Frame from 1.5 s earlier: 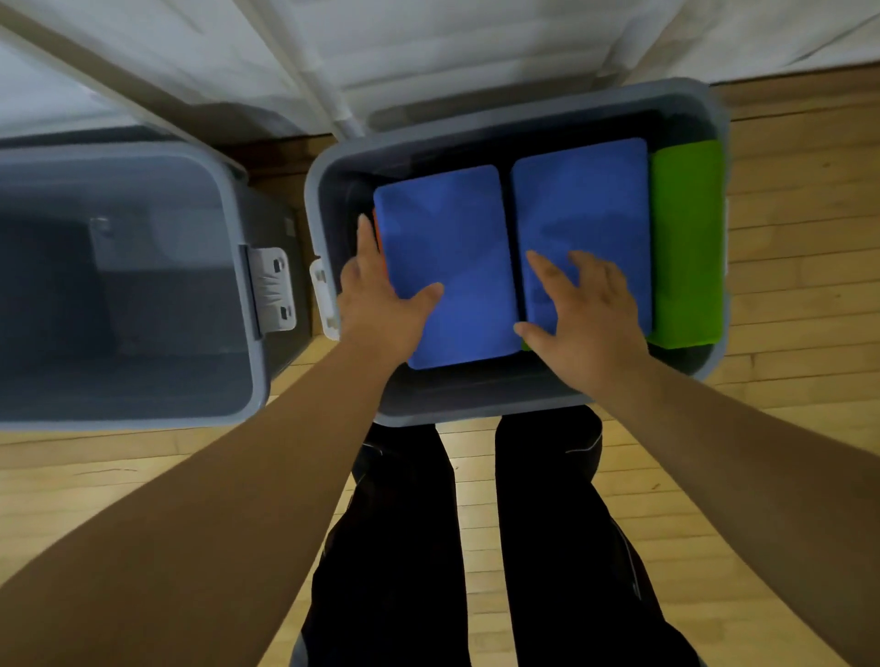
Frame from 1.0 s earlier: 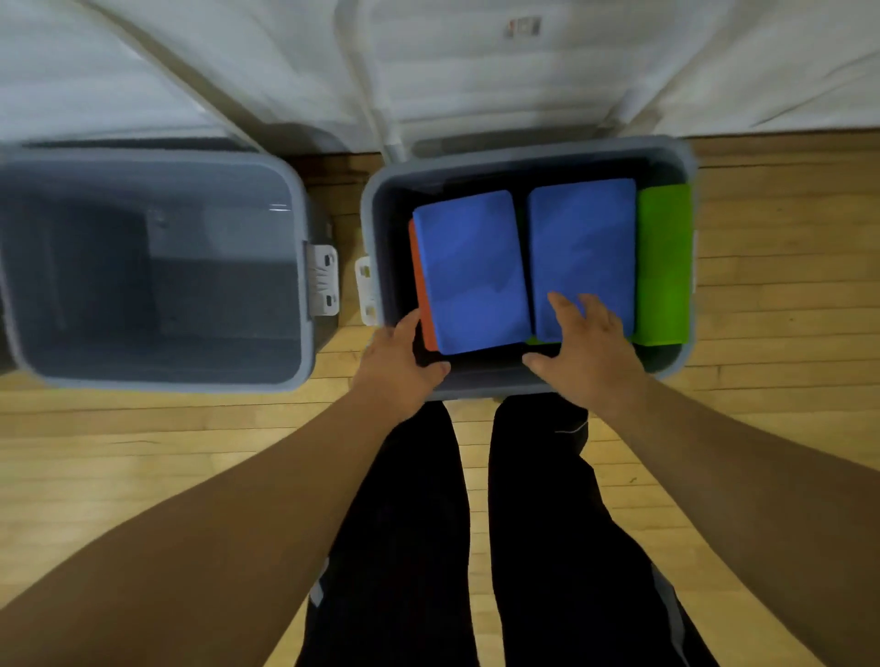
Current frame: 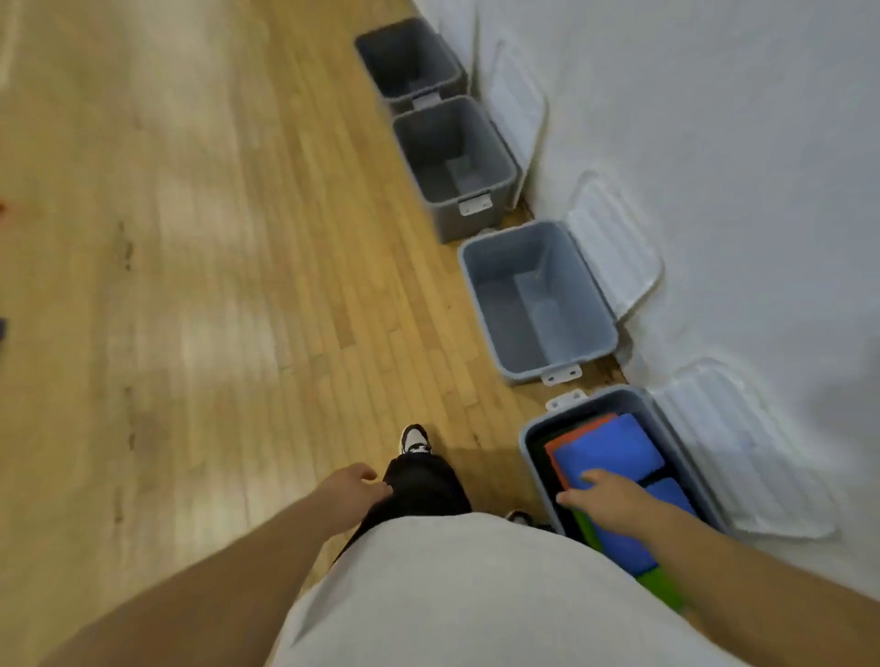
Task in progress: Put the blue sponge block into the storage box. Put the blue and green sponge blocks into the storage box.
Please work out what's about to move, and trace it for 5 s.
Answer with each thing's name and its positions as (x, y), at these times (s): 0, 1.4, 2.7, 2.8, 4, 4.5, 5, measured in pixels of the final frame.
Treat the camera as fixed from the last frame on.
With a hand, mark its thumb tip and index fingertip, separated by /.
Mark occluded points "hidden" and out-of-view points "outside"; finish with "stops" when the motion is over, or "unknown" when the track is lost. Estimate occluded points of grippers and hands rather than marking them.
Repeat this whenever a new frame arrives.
left hand: (391, 485)/(375, 475) outside outside outside outside outside outside
right hand: (554, 492)/(582, 472) outside outside outside outside outside outside

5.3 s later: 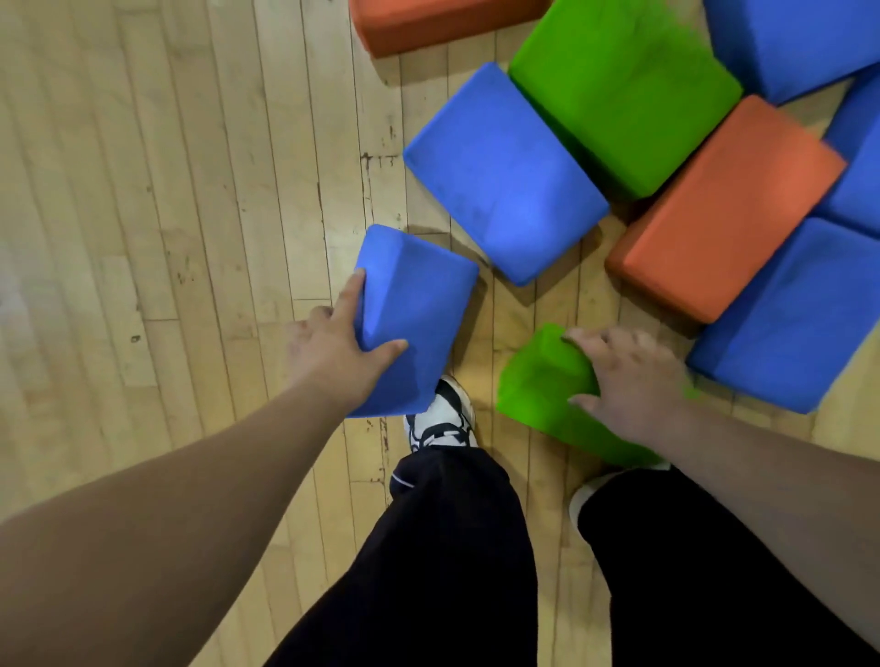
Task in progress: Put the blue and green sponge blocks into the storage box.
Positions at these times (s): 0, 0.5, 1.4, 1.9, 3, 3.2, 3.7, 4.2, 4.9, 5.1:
blue sponge block: (410, 320) (668, 591) hidden hidden hidden hidden hidden hidden hidden hidden
green sponge block: (577, 396) outside hidden hidden hidden hidden hidden hidden hidden hidden
left hand: (403, 335)/(354, 268) (719, 626)/(566, 360) unknown
right hand: (568, 403)/(572, 331) outside unknown

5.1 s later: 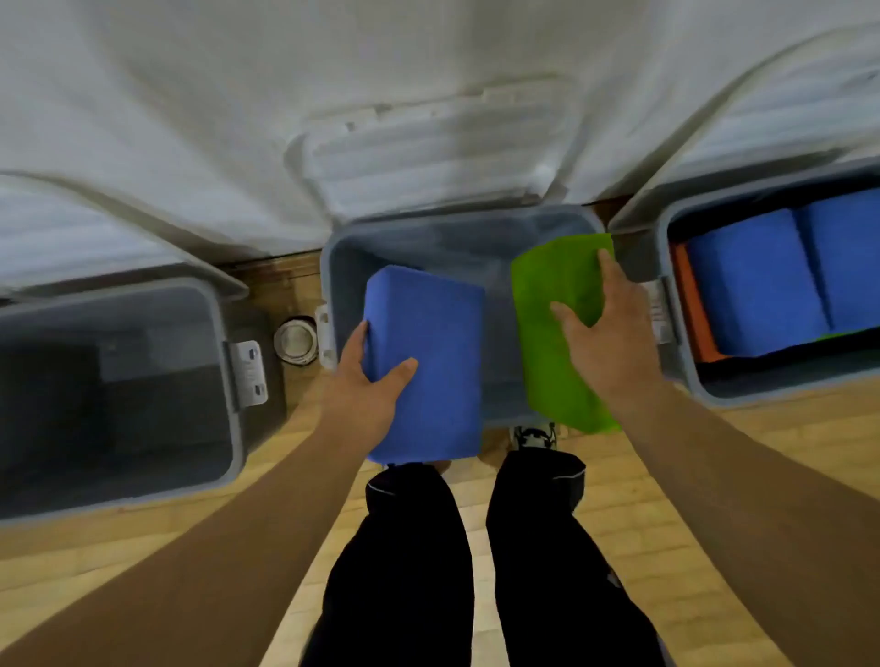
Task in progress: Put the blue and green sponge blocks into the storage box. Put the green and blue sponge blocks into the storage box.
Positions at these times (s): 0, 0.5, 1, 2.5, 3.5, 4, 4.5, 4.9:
blue sponge block: (425, 364) (480, 338) (478, 331) hidden hidden hidden hidden hidden
green sponge block: (567, 331) (532, 326) stops
left hand: (409, 353)/(362, 316) (468, 347)/(447, 328) (446, 414)/(418, 392) outside outside outside outside outside
right hand: (555, 300)/(609, 248) (516, 319)/(543, 293) (528, 382)/(564, 341) outside outside outside outside outside

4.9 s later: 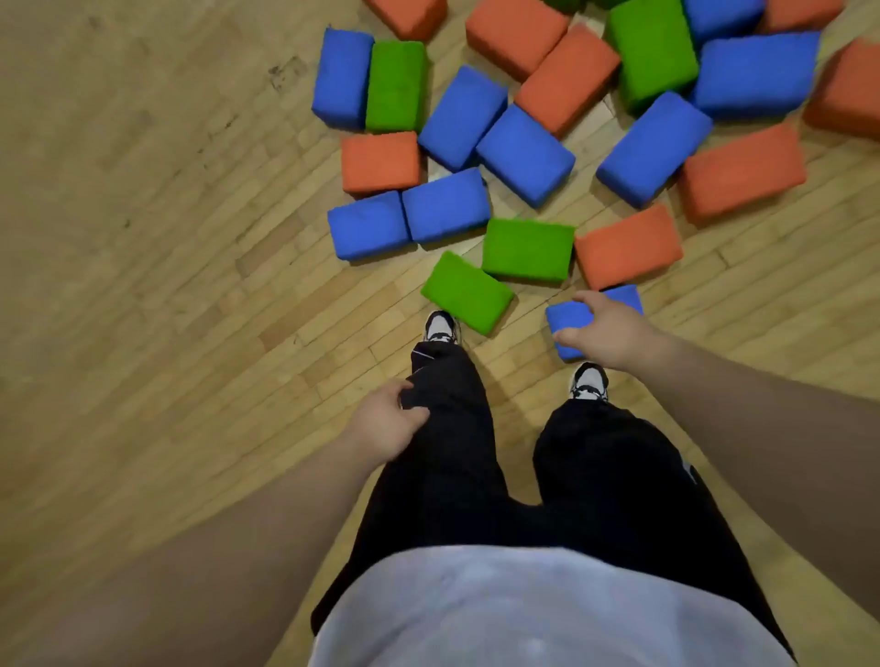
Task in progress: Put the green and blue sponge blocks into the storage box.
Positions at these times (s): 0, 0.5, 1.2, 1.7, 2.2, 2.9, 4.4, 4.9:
green sponge block: (467, 292) (466, 292) (455, 313) (469, 317) (443, 311) outside outside outside
blue sponge block: (594, 320) (599, 325) (598, 357) (661, 392) (643, 429) outside outside outside
left hand: (427, 406)/(414, 385) (488, 315)/(509, 280) (482, 334)/(505, 317) (513, 312)/(514, 243) (470, 316)/(497, 196) outside outside outside
right hand: (556, 333)/(574, 295) (569, 341)/(569, 297) (562, 355)/(555, 329) (621, 363)/(646, 304) (634, 423)/(766, 367) outside outside outside

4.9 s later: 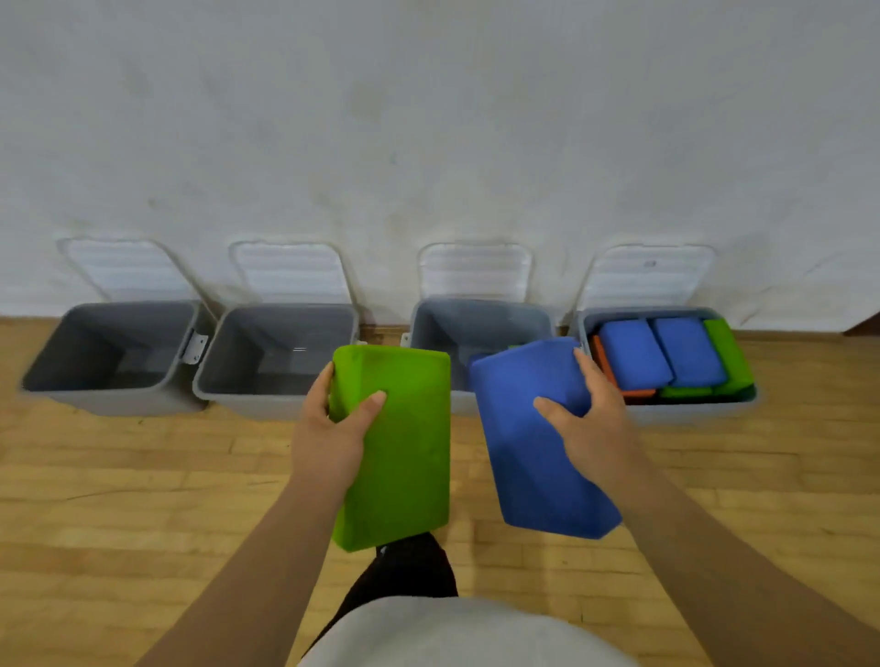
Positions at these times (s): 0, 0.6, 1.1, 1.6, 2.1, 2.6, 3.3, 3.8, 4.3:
green sponge block: (392, 444) (415, 289) (447, 338) (446, 367) (446, 367) (446, 367) (446, 367) (446, 367) hidden
blue sponge block: (543, 437) (532, 306) (507, 342) (479, 372) (491, 377) (496, 380) (496, 380) (496, 380) hidden
left hand: (380, 389)/(337, 360) (415, 246)/(389, 236) (449, 312)/(433, 304) (468, 362)/(457, 350) (479, 384)/(468, 360) (449, 343)/(436, 345) (426, 309)/(421, 317) (479, 634)/(489, 654) outside
right hand: (540, 394)/(577, 345) (531, 263)/(562, 249) (510, 315)/(532, 309) (493, 352)/(505, 346) (507, 376)/(517, 362) (490, 344)/(512, 346) (549, 277)/(563, 285) (456, 421)/(447, 414) outside

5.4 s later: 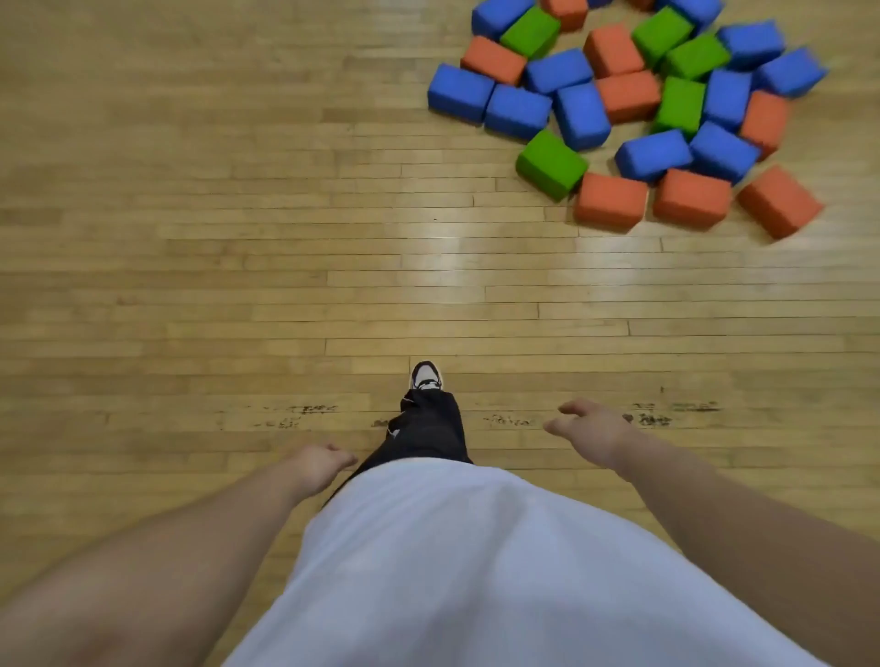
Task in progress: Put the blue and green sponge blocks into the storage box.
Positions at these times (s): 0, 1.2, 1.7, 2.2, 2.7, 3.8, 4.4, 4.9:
blue sponge block: (517, 111) (517, 111) (517, 111) (522, 116) (514, 114) outside outside (530, 26)
green sponge block: (551, 164) (551, 164) (551, 164) (551, 165) (550, 153) (597, 44) (542, 29) (395, 134)
left hand: (357, 455)/(342, 459) outside/(416, 3) (525, 5)/(521, 8) (526, 122)/(529, 96) (506, 103)/(520, 87) outside outside (528, 15)/(580, 44)
right hand: (545, 420)/(559, 411) outside (555, 56)/(580, 64) (540, 157)/(561, 147) (557, 150)/(554, 135) (601, 25)/(626, 32) (531, 0)/(563, 27) (394, 98)/(398, 147)

